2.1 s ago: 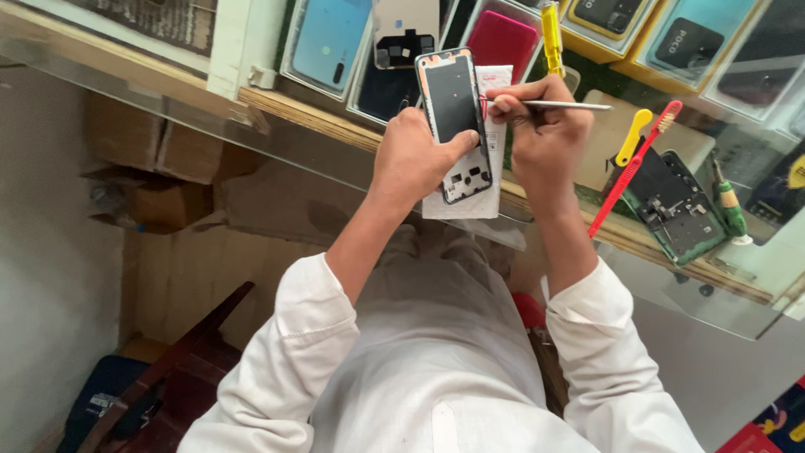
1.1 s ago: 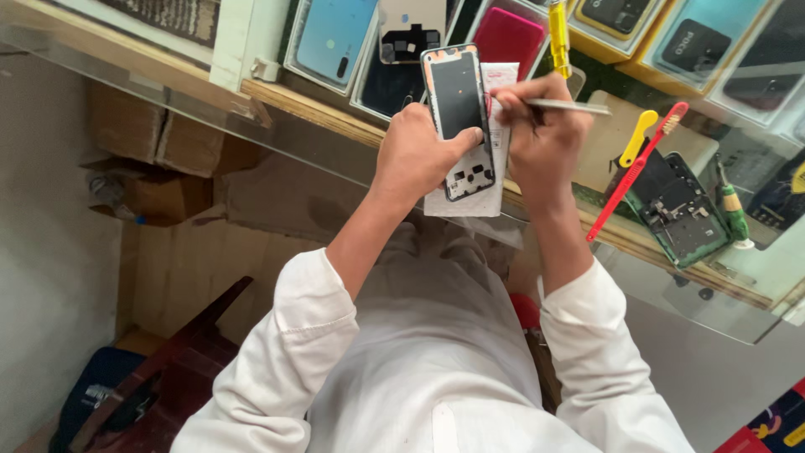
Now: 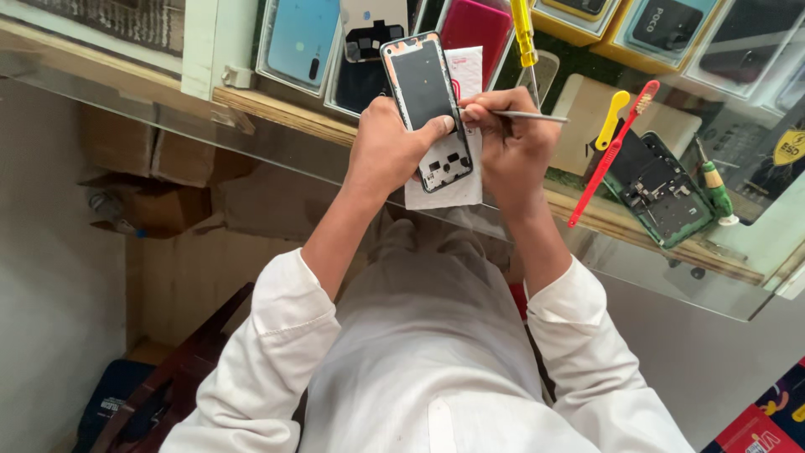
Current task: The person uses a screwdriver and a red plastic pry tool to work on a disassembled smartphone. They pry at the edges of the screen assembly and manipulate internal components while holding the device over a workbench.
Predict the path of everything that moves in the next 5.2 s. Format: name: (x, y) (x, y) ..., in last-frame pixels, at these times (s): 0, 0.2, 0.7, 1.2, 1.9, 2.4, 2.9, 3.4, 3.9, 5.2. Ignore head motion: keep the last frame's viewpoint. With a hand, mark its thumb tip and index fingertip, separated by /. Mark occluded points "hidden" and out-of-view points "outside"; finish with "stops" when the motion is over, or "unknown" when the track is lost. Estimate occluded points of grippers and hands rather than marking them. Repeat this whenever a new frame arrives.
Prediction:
slim metal tweezers: (513, 115) (522, 95) (520, 108) (512, 113) (512, 107) (508, 160) (507, 143) (486, 185) (477, 167) (487, 153)
right hand: (473, 101)/(477, 103) (475, 95)/(480, 94) (476, 94)/(480, 96) (474, 100)/(479, 100) (477, 100)/(481, 102) (478, 129)/(478, 127) (477, 122)/(481, 122) (469, 153)/(472, 151) (462, 140)/(470, 137) (464, 123)/(472, 123)

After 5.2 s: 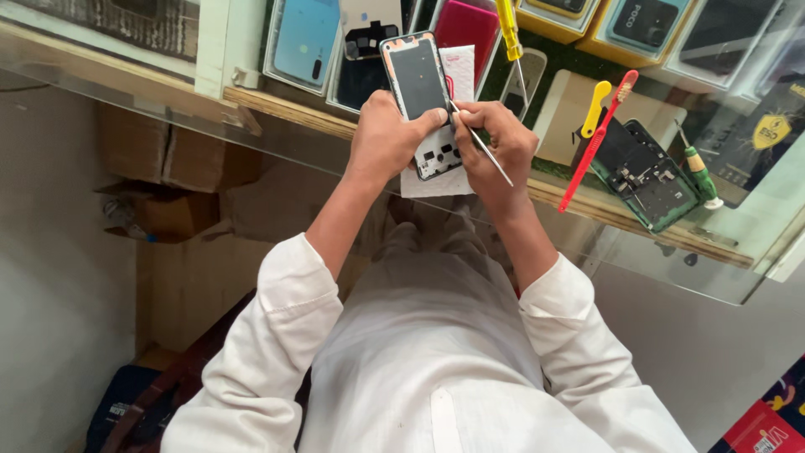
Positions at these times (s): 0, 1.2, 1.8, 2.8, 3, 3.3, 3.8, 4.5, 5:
slim metal tweezers: (482, 145) (479, 190) (474, 174) (470, 154) (481, 185) (485, 204) (476, 189) (478, 184) (489, 175)
right hand: (459, 117)/(467, 117) (460, 155)/(468, 159) (458, 146)/(465, 144) (455, 127)/(461, 124) (461, 153)/(470, 152) (465, 168)/(473, 174) (462, 161)/(467, 157) (458, 153)/(467, 157) (463, 142)/(470, 145)

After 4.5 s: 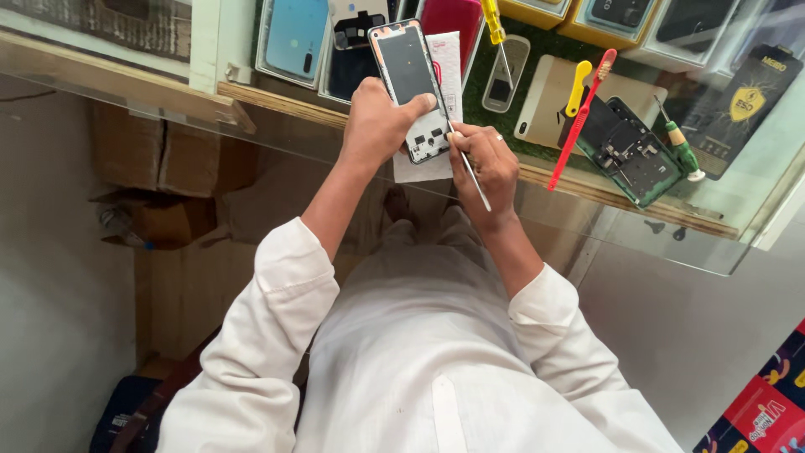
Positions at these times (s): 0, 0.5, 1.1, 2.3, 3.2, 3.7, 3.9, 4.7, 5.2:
disassembled smartphone frame: (411, 92) (411, 92) (405, 87) (402, 87) (443, 109) (447, 116) (427, 105) (465, 167) (469, 175)
slim metal tweezers: (469, 167) (479, 157) (501, 74) (508, 64) stops
red toothbrush: (581, 120) (581, 120) (581, 120) (489, 153) (506, 143) (509, 90) (508, 192) (550, 170) (554, 181)
white paper packet with red print: (426, 108) (426, 108) (426, 108) (437, 95) (422, 100) (422, 102) (439, 89) stops
left hand: (428, 101)/(421, 107) (429, 99)/(423, 100) (421, 95)/(414, 93) (410, 76)/(408, 95) (457, 105)/(460, 116) (459, 113)/(464, 118) (434, 91)/(443, 98) (458, 149)/(476, 153) (458, 155)/(473, 161)
right hand: (449, 140)/(458, 143) (454, 129)/(461, 132) (483, 97)/(509, 119) (494, 133)/(472, 156) (499, 121)/(498, 149) (499, 71)/(496, 105) (489, 168)/(478, 182) (542, 146)/(524, 174) (540, 174)/(526, 193)

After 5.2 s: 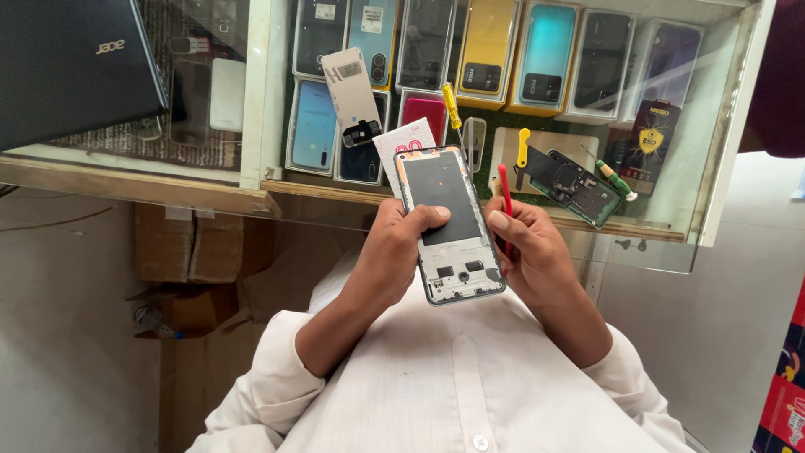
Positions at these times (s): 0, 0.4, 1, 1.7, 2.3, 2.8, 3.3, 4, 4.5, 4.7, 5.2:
disassembled smartphone frame: (450, 224) (451, 227) (441, 217) (437, 213) (439, 213) (447, 228) (450, 230) (447, 230) (450, 232) (448, 231) (452, 237)
red toothbrush: (508, 219) (516, 226) (521, 236) (523, 239) (518, 224) (486, 195) (492, 216) (491, 212) (496, 215) (492, 204) (498, 206)
left hand: (440, 211)/(452, 214) (437, 213)/(447, 215) (432, 205)/(445, 215) (434, 205)/(445, 213) (437, 204)/(446, 211) (450, 228)/(456, 228) (455, 227)/(461, 231) (451, 231)/(449, 243) (457, 232)/(460, 233) (454, 229)/(456, 237) (459, 236)/(455, 249)
right hand: (499, 216)/(494, 231) (512, 220)/(500, 246) (531, 218)/(507, 239) (521, 214)/(505, 239) (494, 218)/(488, 208) (467, 163)/(461, 183) (476, 195)/(469, 186) (474, 188)/(465, 192) (476, 190)/(471, 197) (471, 176)/(466, 191) (476, 172)/(477, 196)

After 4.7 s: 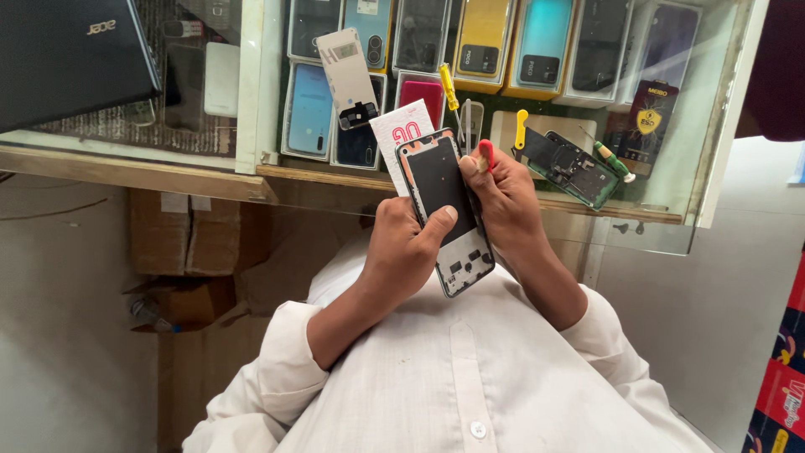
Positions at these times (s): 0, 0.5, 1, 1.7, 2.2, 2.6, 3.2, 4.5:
disassembled smartphone frame: (445, 213) (449, 218) (448, 222) (447, 224) (449, 220) (446, 209) (445, 206) (438, 173)
red toothbrush: (489, 186) (495, 187) (492, 190) (496, 204) (543, 182) (510, 221) (495, 194) (503, 207)
left hand: (451, 210)/(453, 219) (456, 217)/(452, 230) (454, 221)/(453, 230) (452, 222)/(453, 226) (446, 213)/(458, 214) (443, 201)/(455, 201) (447, 201)/(456, 199) (441, 167)/(451, 174)
right hand: (467, 158)/(463, 173) (472, 154)/(473, 178) (469, 161)/(472, 184) (475, 183)/(470, 192) (502, 160)/(509, 167) (486, 202)/(478, 199) (473, 172)/(462, 199) (480, 183)/(462, 180)

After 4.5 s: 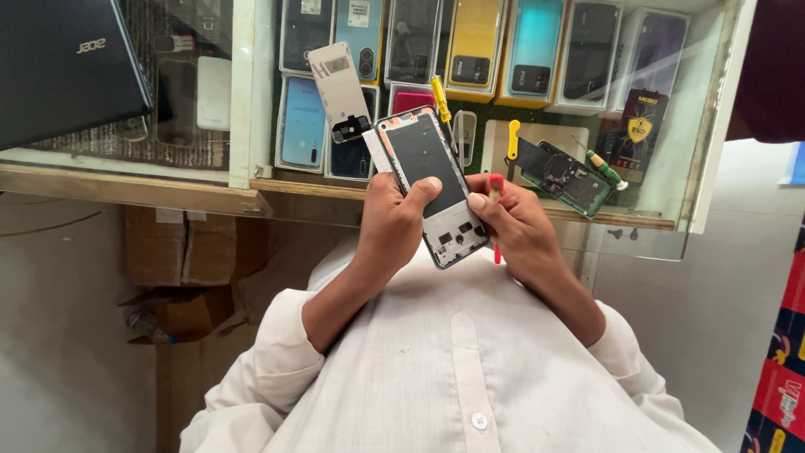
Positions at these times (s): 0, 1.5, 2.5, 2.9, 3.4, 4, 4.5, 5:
disassembled smartphone frame: (431, 187) (431, 185) (433, 201) (430, 205) stops
red toothbrush: (497, 219) (497, 221) (508, 231) (504, 232) (518, 225) (511, 237) (510, 241) (505, 237)
left hand: (434, 182)/(444, 187) (436, 179)/(442, 189) (441, 201)/(436, 220) (440, 205)/(436, 221) (434, 201)/(433, 216) (435, 205)/(429, 225) (427, 202)/(430, 215) (435, 204)/(441, 213)
right hand: (473, 195)/(455, 192) (478, 205)/(456, 194) (475, 221)/(469, 208) (470, 223)/(462, 213) (475, 217)/(466, 211) (462, 254)/(467, 225) (473, 249)/(484, 230) (468, 227)/(461, 224)

